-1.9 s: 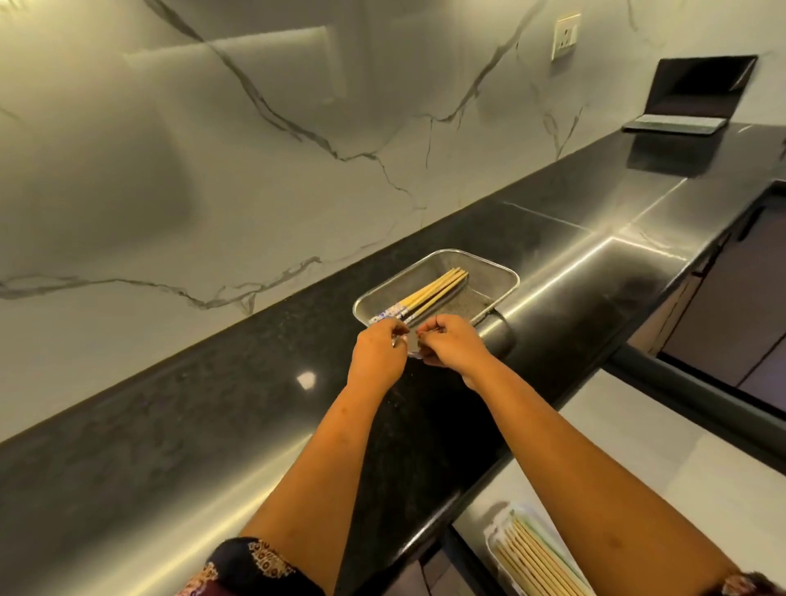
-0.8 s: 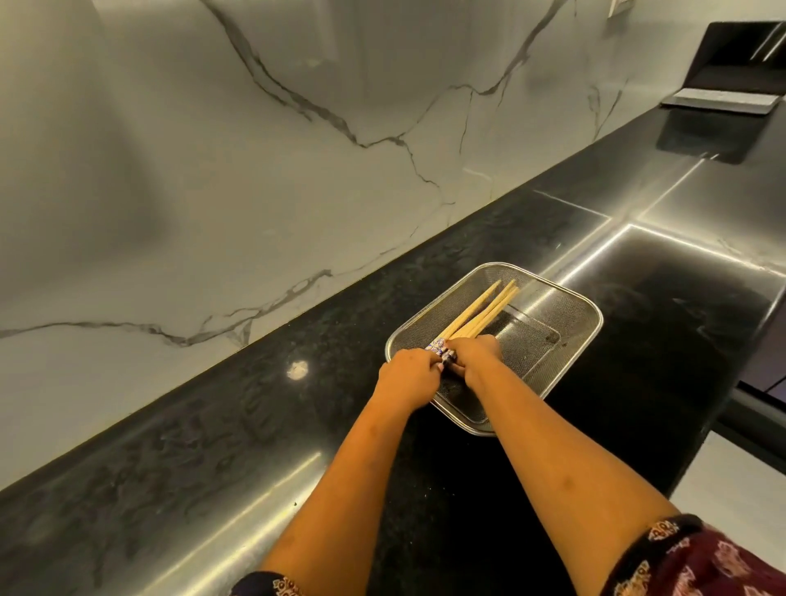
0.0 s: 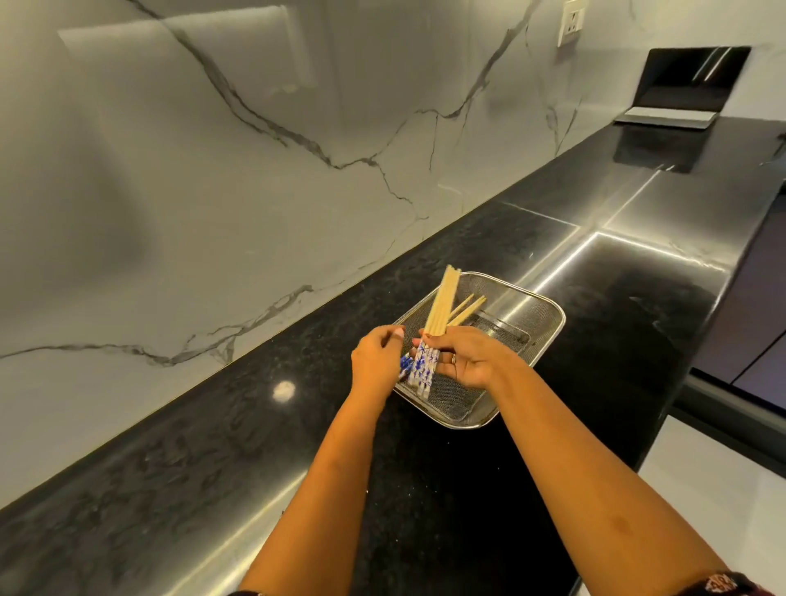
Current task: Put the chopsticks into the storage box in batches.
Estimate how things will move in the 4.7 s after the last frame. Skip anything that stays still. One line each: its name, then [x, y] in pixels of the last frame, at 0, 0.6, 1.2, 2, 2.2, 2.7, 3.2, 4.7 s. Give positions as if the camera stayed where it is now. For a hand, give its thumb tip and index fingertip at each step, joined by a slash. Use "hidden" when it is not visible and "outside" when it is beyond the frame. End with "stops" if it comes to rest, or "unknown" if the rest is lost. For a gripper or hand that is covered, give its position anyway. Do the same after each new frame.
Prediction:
larger bunch of wooden chopsticks with blue-white ends: [436, 328] [379, 351] [436, 356] [730, 528] outside outside outside outside
left hand: [398, 327]/[403, 326] [367, 313]/[374, 304] [442, 333]/[451, 322] [783, 531]/outside outside outside outside outside
right hand: [422, 342]/[418, 339] [413, 349]/[395, 374] [547, 356]/[483, 355] outside/[785, 537] outside outside outside outside

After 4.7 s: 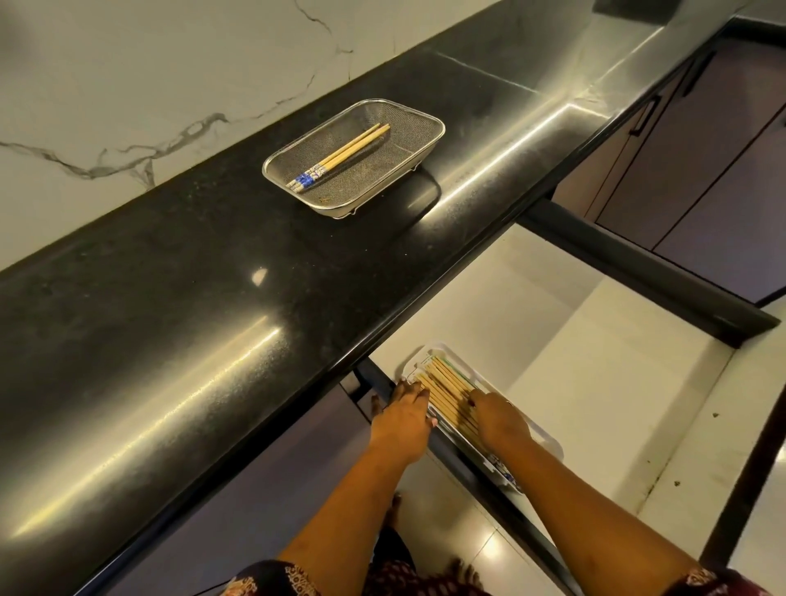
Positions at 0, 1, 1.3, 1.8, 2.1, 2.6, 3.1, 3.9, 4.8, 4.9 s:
smaller bunch of wooden chopsticks with blue-white ends: [339, 156] [339, 156] [339, 156] [339, 156] [339, 156] [340, 159] [338, 159] [388, 245] [468, 318] [469, 320]
left hand: [431, 416]/[426, 383] [448, 428]/[438, 389] [441, 373]/[439, 342] [351, 193]/[351, 170] [284, 166]/[290, 147] [271, 154]/[284, 138] [270, 156]/[281, 139] [378, 191]/[383, 180] [462, 287]/[473, 281] [465, 293]/[475, 287]
right hand: [467, 401]/[468, 405] [491, 423]/[485, 409] [461, 370]/[454, 364] [387, 210]/[381, 204] [333, 164]/[327, 156] [318, 167]/[327, 175] [315, 170]/[322, 169] [391, 271]/[377, 273] [591, 325]/[526, 317] [577, 324]/[522, 322]

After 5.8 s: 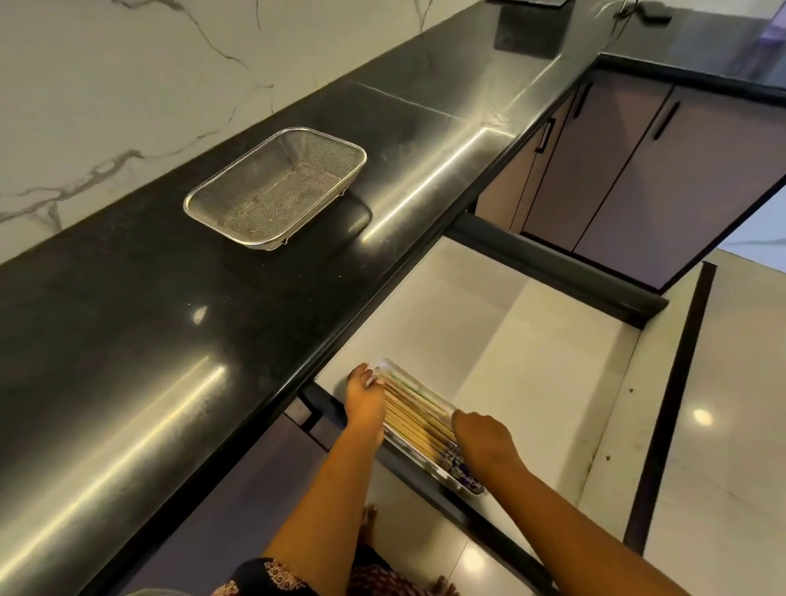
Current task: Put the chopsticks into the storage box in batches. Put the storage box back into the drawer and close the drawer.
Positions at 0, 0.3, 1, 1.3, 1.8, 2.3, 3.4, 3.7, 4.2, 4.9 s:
left hand: [380, 381]/[368, 365] [402, 394]/[411, 372] [426, 423]/[415, 399] [425, 423]/[414, 397] [434, 432]/[410, 398] [432, 439]/[405, 405] [431, 567]/[395, 507] outside/[452, 595] outside outside/[605, 555]
right hand: [468, 445]/[461, 426] [457, 444]/[451, 407] [447, 449]/[450, 407] [452, 449]/[450, 407] [437, 454]/[437, 423] [454, 463]/[450, 422] [477, 532]/[482, 471] outside/[509, 536] outside/[621, 554] [731, 478]/[703, 437]

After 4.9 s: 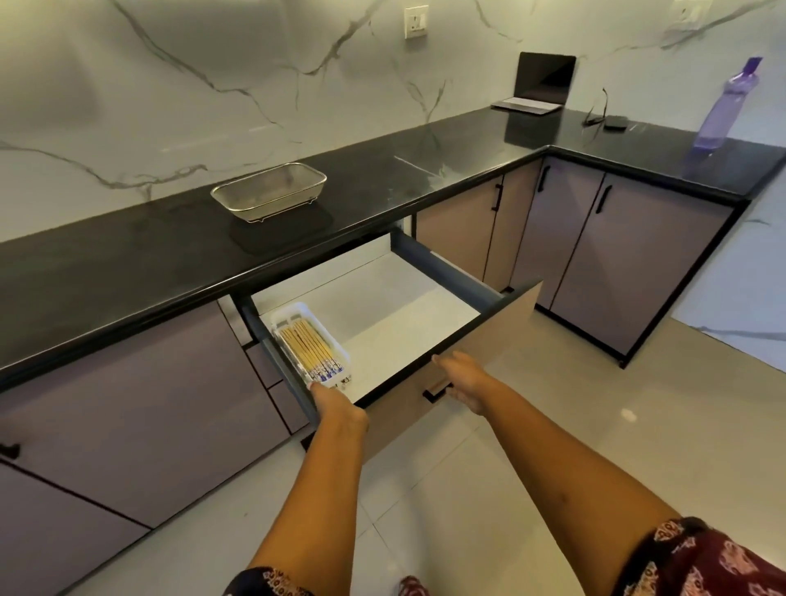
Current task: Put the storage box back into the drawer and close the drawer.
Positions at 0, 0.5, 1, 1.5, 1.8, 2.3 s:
mauve kitchen drawer with white interior: [387, 326] [375, 315] [351, 295] [339, 293] [333, 302] [331, 303]
left hand: [315, 378]/[337, 379] [300, 348]/[316, 361] [250, 351]/[275, 345] [226, 265]/[242, 296] [243, 253]/[250, 289] [248, 251]/[249, 287]
right hand: [431, 357]/[451, 354] [417, 297]/[422, 317] [377, 257]/[378, 273] [347, 229]/[351, 255] [325, 225]/[346, 249] [323, 224]/[337, 248]

